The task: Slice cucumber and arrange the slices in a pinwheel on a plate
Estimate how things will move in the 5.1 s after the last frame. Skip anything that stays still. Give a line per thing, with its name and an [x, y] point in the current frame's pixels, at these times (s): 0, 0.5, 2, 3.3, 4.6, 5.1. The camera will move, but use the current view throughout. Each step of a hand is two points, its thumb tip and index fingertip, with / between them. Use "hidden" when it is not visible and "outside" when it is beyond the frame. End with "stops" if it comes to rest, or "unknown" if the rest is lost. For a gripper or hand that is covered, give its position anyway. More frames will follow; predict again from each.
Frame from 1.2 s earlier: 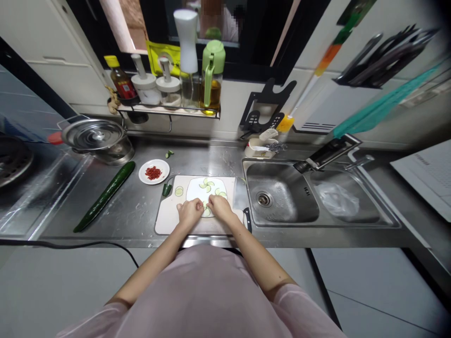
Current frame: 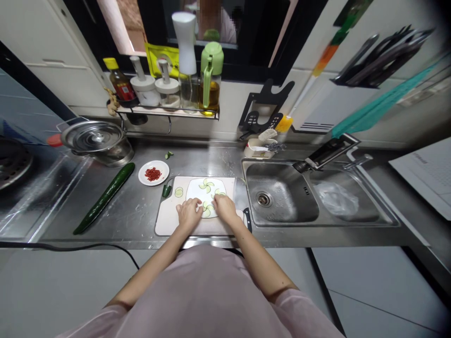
thin cucumber slice: [179, 191] [179, 191] [179, 191] [180, 189] [201, 183] [201, 186]
left hand: [201, 205]/[201, 204] [205, 206]/[202, 206] [177, 193]/[177, 192] [182, 185]/[180, 185] [201, 183]/[200, 180] [201, 184]/[200, 183]
right hand: [214, 201]/[214, 200] [214, 206]/[217, 204] [228, 204]/[227, 207] [223, 204]/[223, 207] [200, 180]/[203, 186] [200, 182]/[202, 187]

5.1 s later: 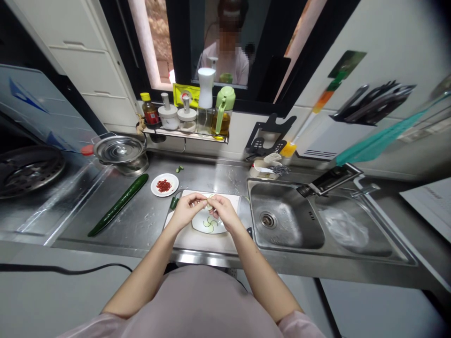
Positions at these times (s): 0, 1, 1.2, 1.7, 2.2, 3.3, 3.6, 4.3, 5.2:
thin cucumber slice: [208, 203] [206, 208] [205, 214] [201, 214] [200, 210] stops
left hand: [208, 201]/[207, 200] [205, 205]/[205, 213] [206, 210]/[205, 219] [202, 211]/[199, 210] [198, 208]/[198, 206] [197, 206]/[198, 204] [198, 206]/[198, 204] [198, 206]/[199, 204] [177, 201]/[176, 198]
right hand: [208, 199]/[209, 204] [208, 204]/[211, 210] [207, 213]/[211, 219] [201, 215]/[205, 221] [202, 213]/[202, 216] [200, 213]/[201, 211] [201, 213]/[202, 211] [202, 214]/[202, 211] [239, 209]/[238, 208]

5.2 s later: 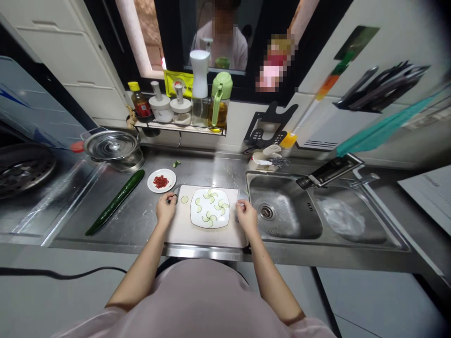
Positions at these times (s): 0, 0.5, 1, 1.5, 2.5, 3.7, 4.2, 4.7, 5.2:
thin cucumber slice: [185, 199] [185, 199] [186, 199] [186, 198] [204, 193] [207, 202] [209, 204] [205, 204] [205, 206]
left hand: [174, 197]/[174, 194] [183, 197]/[180, 194] [185, 198]/[183, 196] [185, 197]/[186, 196] [204, 195]/[202, 188] [206, 201]/[206, 199] [204, 203]/[206, 202] [203, 205]/[205, 201] [204, 205]/[203, 195]
right hand: [238, 203]/[237, 202] [235, 210]/[233, 211] [233, 213]/[231, 214] [232, 213]/[230, 214] [206, 192]/[207, 194] [208, 196]/[209, 201] [209, 198]/[210, 204] [207, 201]/[209, 206] [207, 205]/[207, 208]

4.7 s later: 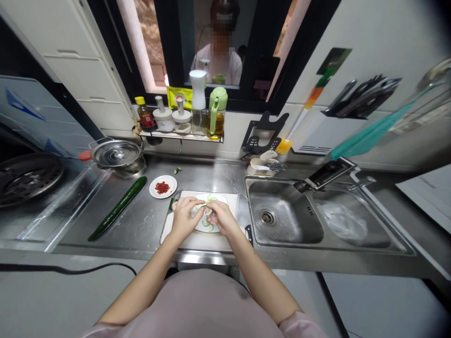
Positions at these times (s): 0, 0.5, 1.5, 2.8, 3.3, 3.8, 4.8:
left hand: [202, 207]/[204, 204] [203, 207]/[203, 199] [192, 209]/[194, 205] [192, 209]/[194, 208] [192, 209]/[192, 205] [197, 208]/[194, 210] [194, 204]/[192, 206]

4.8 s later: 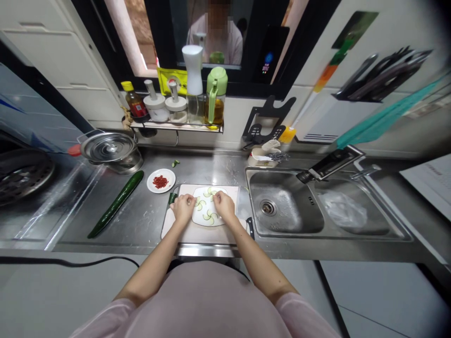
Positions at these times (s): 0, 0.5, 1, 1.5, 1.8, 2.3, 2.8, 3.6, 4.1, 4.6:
small red chili piece: hidden hidden hidden hidden hidden [154, 179] [165, 177] [206, 182] [214, 186] [212, 192]
left hand: [194, 198]/[192, 200] [169, 197]/[172, 197] [164, 197]/[166, 197] [158, 182]/[158, 183] [150, 177]/[153, 175] [154, 176]/[155, 178] [168, 173]/[168, 174] [205, 183]/[205, 185] [201, 186]/[202, 184] [206, 189]/[206, 189]
right hand: [215, 196]/[215, 197] [240, 209]/[238, 211] [236, 217]/[235, 220] [236, 216]/[236, 220] [233, 215]/[233, 219] [231, 214]/[231, 217] [224, 203]/[224, 207] [209, 184]/[209, 185] [215, 186]/[214, 188] [214, 191]/[214, 193]

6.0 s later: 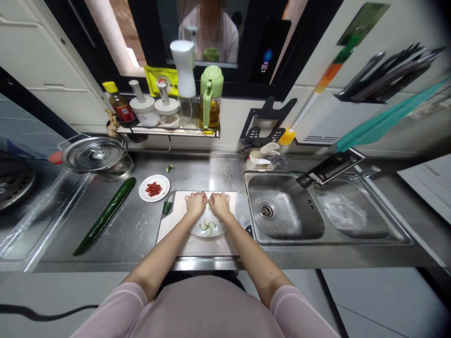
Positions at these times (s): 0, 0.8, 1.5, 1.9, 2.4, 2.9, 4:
small red chili piece: hidden hidden hidden hidden hidden [148, 185] [199, 194]
left hand: [207, 199]/[206, 199] [199, 194]/[199, 195] [156, 188]/[156, 189] [140, 184]/[143, 181] [145, 182]/[149, 181] [146, 184]/[149, 184] [196, 191]/[195, 190]
right hand: [211, 199]/[211, 200] [223, 200]/[221, 202] [207, 234]/[206, 236] [207, 232]/[208, 235] [207, 234]/[208, 239] [206, 235]/[207, 238] [203, 198]/[202, 199]

